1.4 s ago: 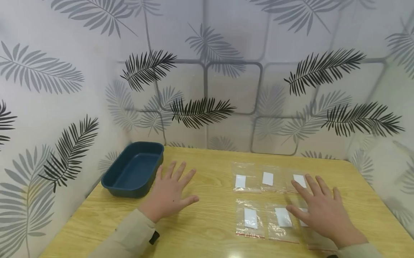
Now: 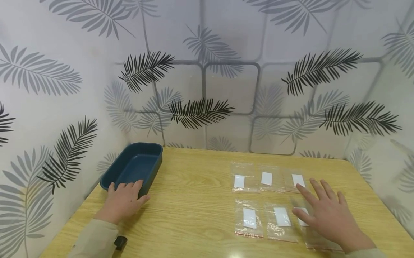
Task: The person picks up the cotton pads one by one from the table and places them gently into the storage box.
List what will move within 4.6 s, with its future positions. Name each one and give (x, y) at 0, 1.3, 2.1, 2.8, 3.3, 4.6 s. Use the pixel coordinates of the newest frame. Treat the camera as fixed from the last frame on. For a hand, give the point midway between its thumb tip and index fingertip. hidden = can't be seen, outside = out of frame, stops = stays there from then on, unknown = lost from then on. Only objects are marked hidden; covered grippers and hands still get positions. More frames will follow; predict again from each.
dark blue storage box: (133, 168) (138, 172) (144, 173) (155, 175) (162, 177) (192, 184)
left hand: (153, 184) (158, 191) (163, 193) (173, 197) (177, 198) (206, 213)

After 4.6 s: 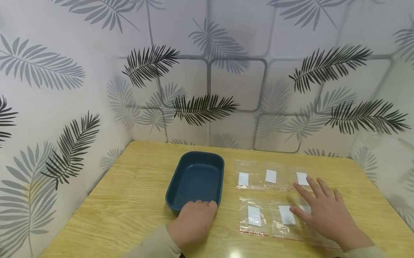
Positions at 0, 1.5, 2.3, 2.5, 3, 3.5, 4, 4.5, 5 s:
dark blue storage box: (197, 181) (202, 188) (207, 190) stops
left hand: (210, 210) (188, 169) (191, 171) stops
right hand: (285, 191) (279, 188) (251, 202) (252, 206) stops

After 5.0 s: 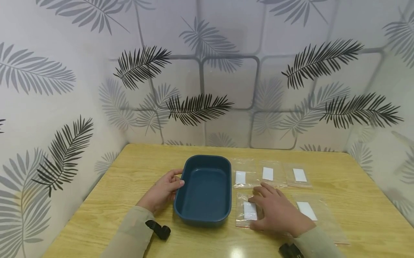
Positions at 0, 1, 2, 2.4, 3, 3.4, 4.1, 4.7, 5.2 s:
cotton pad in clear zip bag: (250, 211) (248, 209) (252, 199) (246, 190) (225, 184) (213, 181) (204, 179) (205, 194) (205, 194)
right hand: (246, 205) (247, 203) (251, 194) (246, 186) (227, 182) (216, 178) (208, 176) (215, 172) (232, 163)

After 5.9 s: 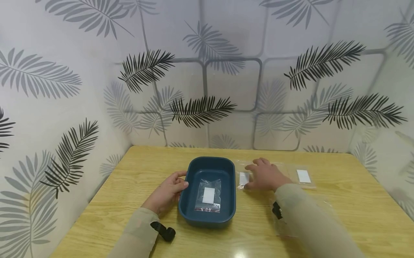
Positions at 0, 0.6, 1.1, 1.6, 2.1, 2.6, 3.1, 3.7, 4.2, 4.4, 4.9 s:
cotton pad in clear zip bag: (244, 178) (245, 178) (245, 180) (246, 184) (245, 185) (246, 186) (246, 191) (247, 194) (248, 194) (248, 189) (248, 174)
right hand: (243, 173) (243, 177) (243, 179) (244, 182) (244, 182) (245, 183) (246, 188) (245, 192) (245, 190) (246, 186) (246, 174)

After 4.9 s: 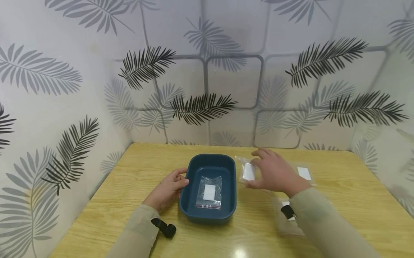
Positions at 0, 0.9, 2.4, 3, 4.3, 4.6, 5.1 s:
cotton pad in clear zip bag: (248, 171) (221, 171) (212, 193) stops
right hand: (246, 171) (220, 171) (216, 173) (229, 169) (267, 169) stops

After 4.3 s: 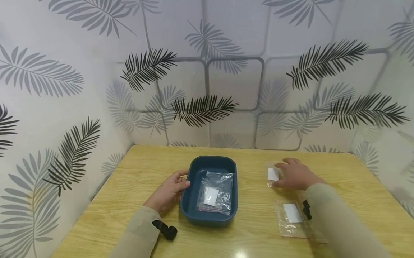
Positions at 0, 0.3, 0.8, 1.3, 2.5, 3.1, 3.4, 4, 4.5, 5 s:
cotton pad in clear zip bag: (273, 174) (273, 174) (273, 175) (273, 175) (273, 178) (272, 179) (271, 180) (271, 179) (272, 179) (271, 183)
right hand: (268, 171) (269, 171) (269, 173) (269, 172) (270, 177) (269, 178) (269, 178) (270, 180) (272, 181) (275, 180)

